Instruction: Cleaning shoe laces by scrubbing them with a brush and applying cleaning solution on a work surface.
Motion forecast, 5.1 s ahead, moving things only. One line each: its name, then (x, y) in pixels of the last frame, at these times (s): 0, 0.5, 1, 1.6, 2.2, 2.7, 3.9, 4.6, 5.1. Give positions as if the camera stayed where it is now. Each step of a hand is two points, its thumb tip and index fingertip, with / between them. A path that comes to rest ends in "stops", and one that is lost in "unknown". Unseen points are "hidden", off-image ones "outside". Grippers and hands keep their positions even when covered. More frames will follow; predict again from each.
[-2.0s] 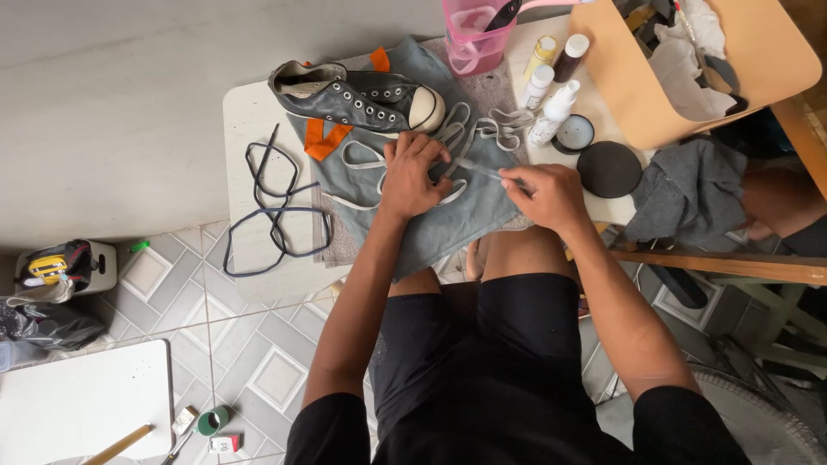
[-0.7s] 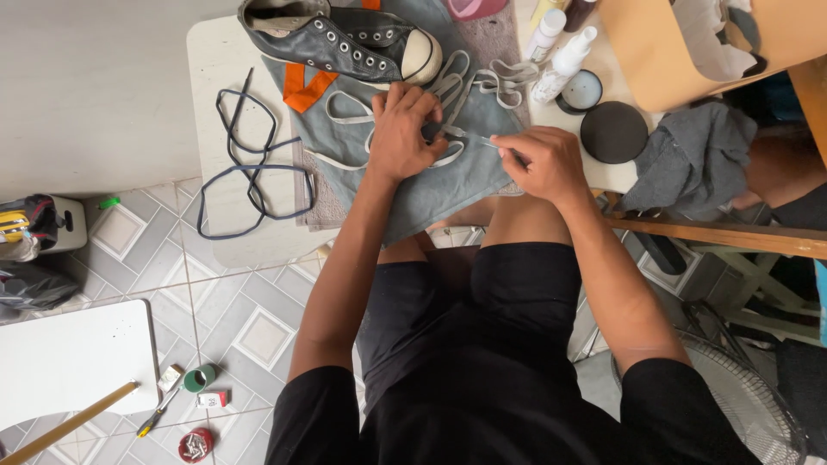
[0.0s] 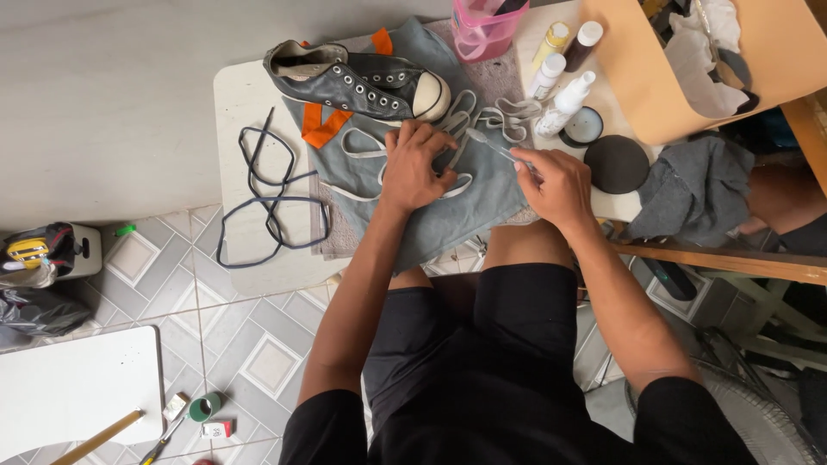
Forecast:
clear-handled toothbrush: (499, 149) hidden hidden (487, 163) (491, 156) (496, 150) (513, 163) hidden hidden
light grey flat shoelace: (455, 123) (454, 123) (453, 121) (453, 124) (453, 124) (453, 123) (430, 148) stops
left hand: (448, 175)/(451, 152) (452, 173)/(460, 146) (455, 169)/(452, 163) (446, 172)/(446, 145) (445, 173)/(443, 144) (445, 174)/(442, 145) (483, 342)/(563, 291) (497, 214)/(466, 167) (488, 205)/(461, 174)
right hand: (522, 164)/(511, 152) outside outside (511, 172)/(501, 163) (511, 167)/(501, 157) (515, 163)/(507, 152) (706, 357)/(684, 269) (547, 62)/(543, 56) unknown

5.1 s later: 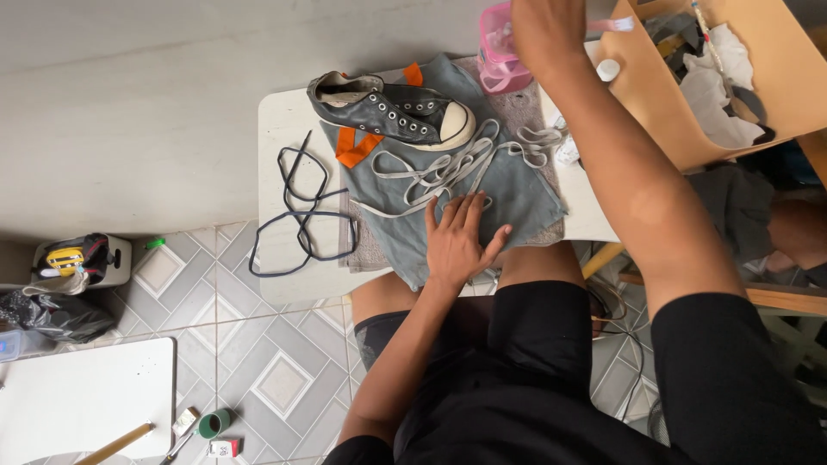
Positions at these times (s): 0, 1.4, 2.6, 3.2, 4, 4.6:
clear-handled toothbrush: hidden (512, 203) (525, 188) (542, 176) (531, 185) (545, 188)
left hand: (509, 226)/(482, 196) (494, 257)/(471, 223) (496, 259)/(470, 223) (496, 259)/(470, 223) (493, 262)/(466, 224) (479, 251)/(456, 211)

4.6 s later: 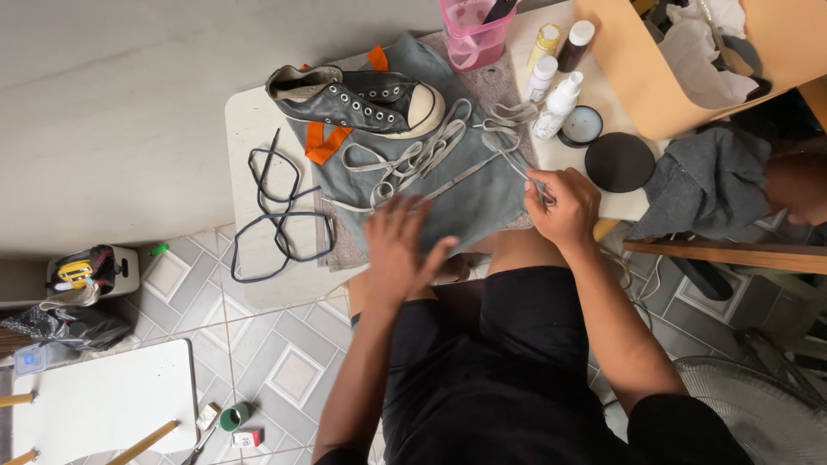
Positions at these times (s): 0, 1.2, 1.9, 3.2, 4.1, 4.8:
clear-handled toothbrush: (518, 168) (526, 168) (555, 231) (548, 238) (522, 244) (562, 185)
left hand: (458, 239)/(431, 198) (509, 222)/(476, 179) (458, 252)/(442, 226) (467, 288)/(530, 276) (474, 295)/(528, 285) (519, 262)/(502, 231)
right hand: (529, 180)/(529, 172) (537, 183)/(537, 185) (571, 260)/(568, 248) (558, 269)/(559, 253) (534, 268)/(534, 254) (575, 218)/(579, 203)

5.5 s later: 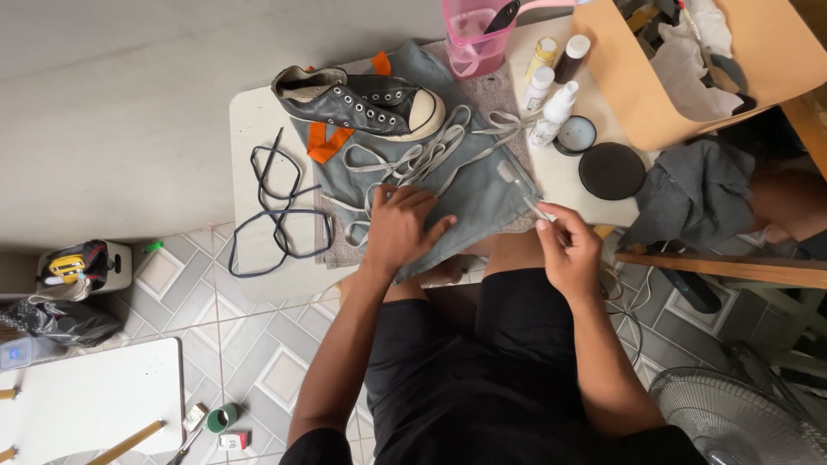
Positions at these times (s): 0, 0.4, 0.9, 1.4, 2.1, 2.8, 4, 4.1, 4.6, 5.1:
clear-handled toothbrush: (525, 195) (477, 187) (476, 193) (508, 160) (497, 19) hidden (485, 185) (495, 174) (505, 157) (506, 157)
light grey flat shoelace: (420, 163) (418, 164) (416, 163) (415, 166) (412, 167) (402, 165) (413, 162) stops
left hand: (457, 218)/(439, 200) (475, 229)/(453, 202) (473, 228)/(450, 202) (471, 226)/(449, 201) (467, 228)/(449, 197) (468, 229)/(449, 195) (468, 226)/(445, 203) (467, 225)/(445, 204) (468, 225)/(442, 214) (467, 225)/(441, 219)
right hand: (541, 220)/(540, 206) (493, 200)/(483, 187) (495, 205)/(485, 198) (518, 179)/(512, 174) (519, 34)/(520, 48) (495, 3)/(508, 4) (508, 197)/(497, 191) (513, 192)/(503, 187) (518, 180)/(510, 178) (515, 178)/(511, 171)

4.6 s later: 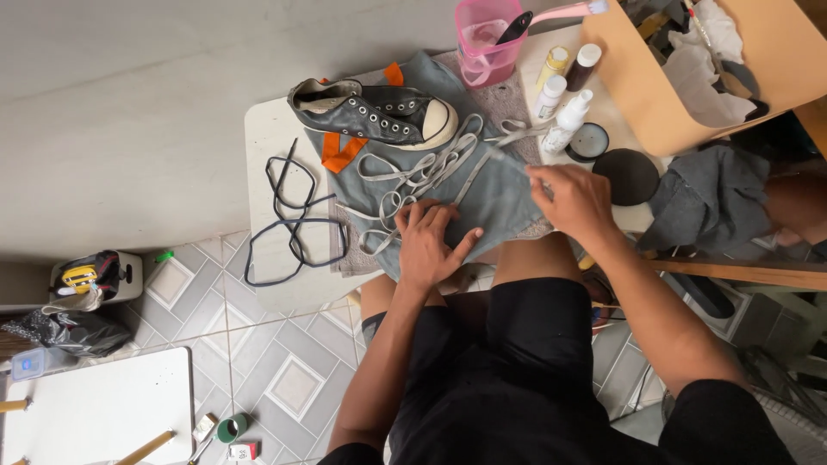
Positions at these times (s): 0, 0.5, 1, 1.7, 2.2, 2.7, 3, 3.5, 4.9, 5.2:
clear-handled toothbrush: (518, 164) (518, 164) (509, 172) (511, 169) (519, 158) (493, 199) (495, 193) (502, 181) (511, 178) (510, 175)
light grey flat shoelace: (430, 169) (431, 171) (430, 172) (430, 171) (428, 171) (429, 170) (428, 169) (428, 169) (441, 199) (441, 199)
left hand: (483, 232)/(456, 222) (482, 232)/(456, 227) (481, 232)/(454, 228) (481, 232)/(454, 227) (481, 232)/(453, 229) (481, 231)/(452, 229) (481, 233)/(453, 230) (480, 233)/(453, 231) (443, 419)/(399, 436) (471, 368)/(430, 370)
right hand: (531, 187)/(523, 186) (528, 185)/(524, 178) (532, 177)/(524, 170) (529, 179)/(524, 173) (531, 175)/(524, 168) (519, 199)/(511, 193) (520, 200)/(511, 197) (522, 196)/(511, 190) (529, 186)/(520, 178) (529, 185)/(521, 176)

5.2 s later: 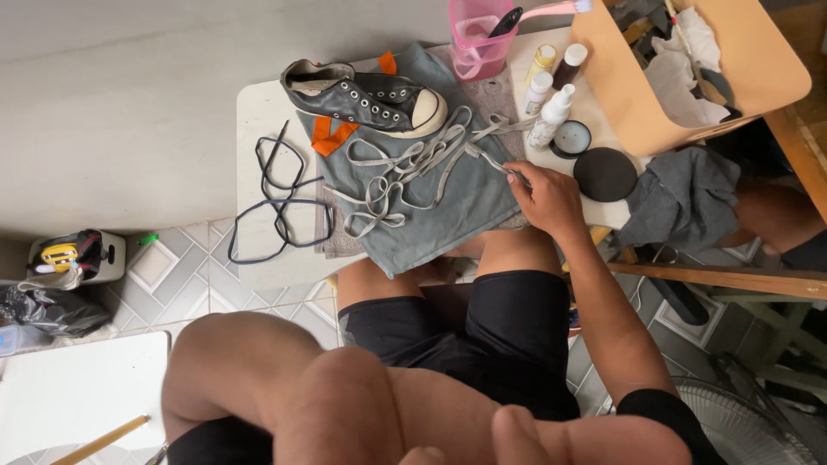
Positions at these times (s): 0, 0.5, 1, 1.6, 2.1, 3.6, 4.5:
clear-handled toothbrush: (495, 164) (497, 164) (496, 165) (495, 163) (496, 164) (472, 182) (472, 188)
light grey flat shoelace: (415, 161) (415, 161) (433, 136) stops
left hand: (438, 327)/(399, 327) (460, 198)/(440, 181) (445, 193)/(428, 184) (442, 197)/(429, 187) (442, 196)/(428, 188) (443, 198)/(418, 162) (442, 201)/(427, 163)
right hand: (513, 174)/(505, 166) (513, 174)/(506, 165) (511, 175)/(506, 167) (510, 176)/(506, 167) (511, 176)/(507, 168) (494, 187)/(482, 181) (499, 189)/(494, 183)

